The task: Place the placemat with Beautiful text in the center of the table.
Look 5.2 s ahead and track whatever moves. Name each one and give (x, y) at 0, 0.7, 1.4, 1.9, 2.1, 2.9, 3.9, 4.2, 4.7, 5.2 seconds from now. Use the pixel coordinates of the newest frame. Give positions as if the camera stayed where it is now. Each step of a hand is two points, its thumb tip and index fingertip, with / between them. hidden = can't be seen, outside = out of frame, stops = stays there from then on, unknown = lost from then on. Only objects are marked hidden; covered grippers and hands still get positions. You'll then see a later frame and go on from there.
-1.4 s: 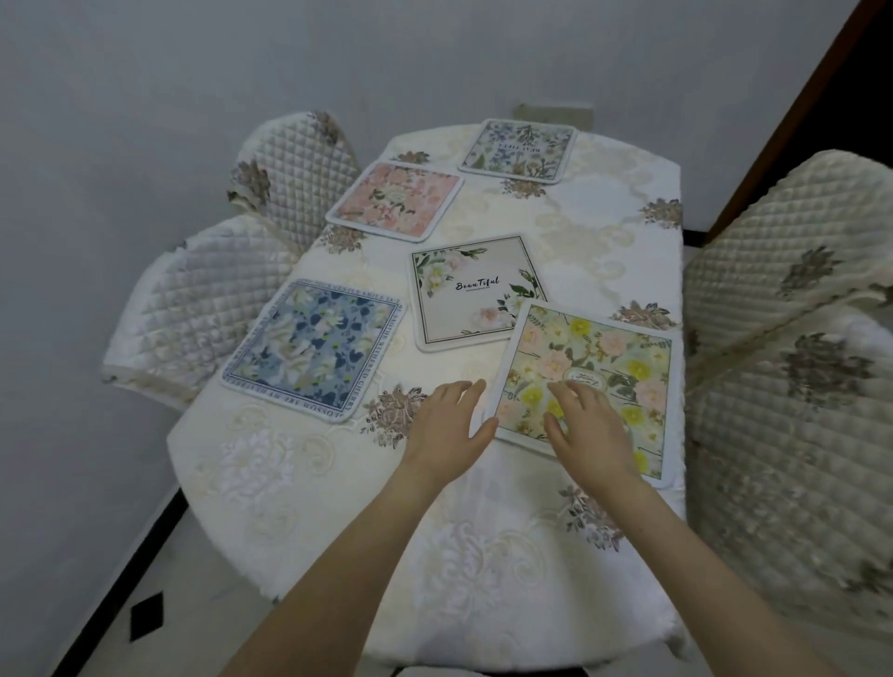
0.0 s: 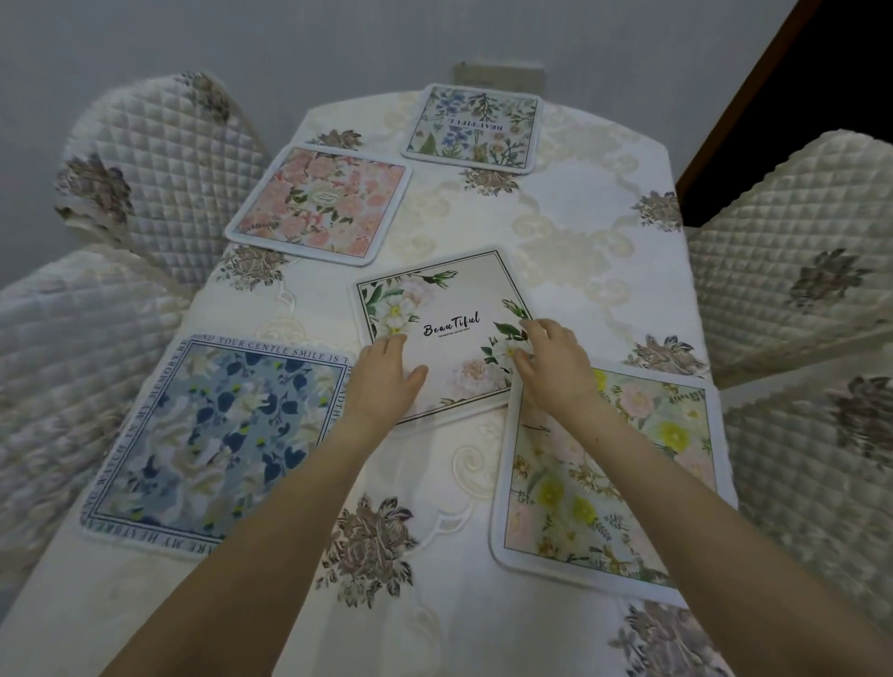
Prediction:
white floral placemat with cursive Beautiful text: (449, 332) (448, 326) (442, 245) (564, 448) (650, 620) outside outside outside outside outside
left hand: (421, 365)/(401, 339) (396, 349)/(354, 319) (382, 271)/(347, 216) (470, 423)/(440, 346) (542, 555)/(522, 463) outside outside outside outside outside
right hand: (521, 348)/(525, 323) (517, 326)/(532, 299) (539, 249)/(520, 232) (665, 407)/(643, 382) (738, 559)/(711, 523) outside outside outside outside outside

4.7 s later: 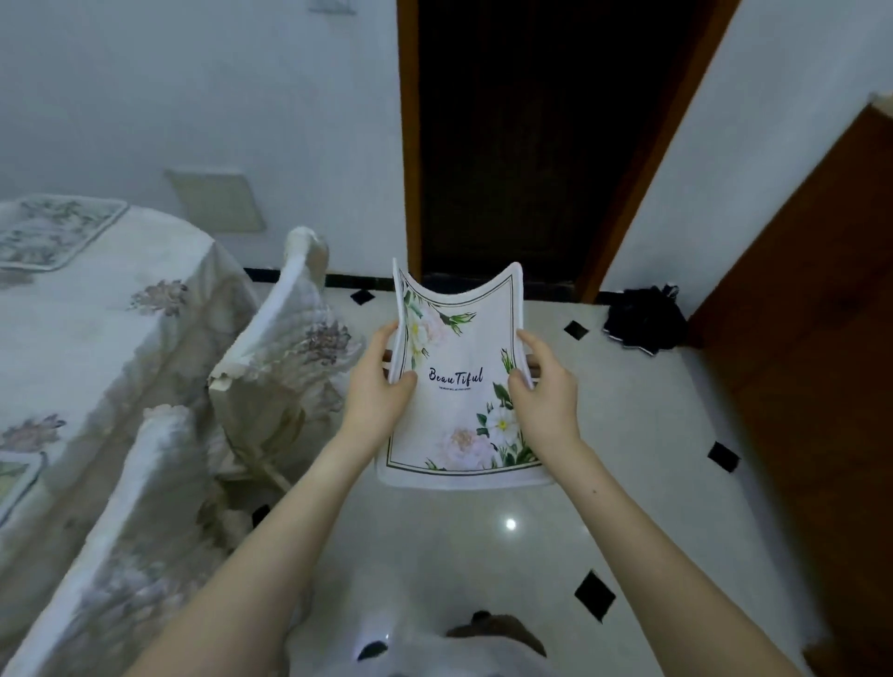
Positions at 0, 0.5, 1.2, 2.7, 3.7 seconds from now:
white floral placemat with cursive Beautiful text: (455, 380) (335, 273) (160, 219) (70, 312) (70, 312)
left hand: (409, 375)/(407, 322) (294, 283)/(266, 235) (118, 235)/(62, 200) (36, 354)/outside (78, 330)/(41, 331)
right hand: (520, 375)/(515, 330) (383, 247)/(365, 216) (198, 186)/(171, 164) (110, 269)/(94, 262) (103, 297)/(80, 297)

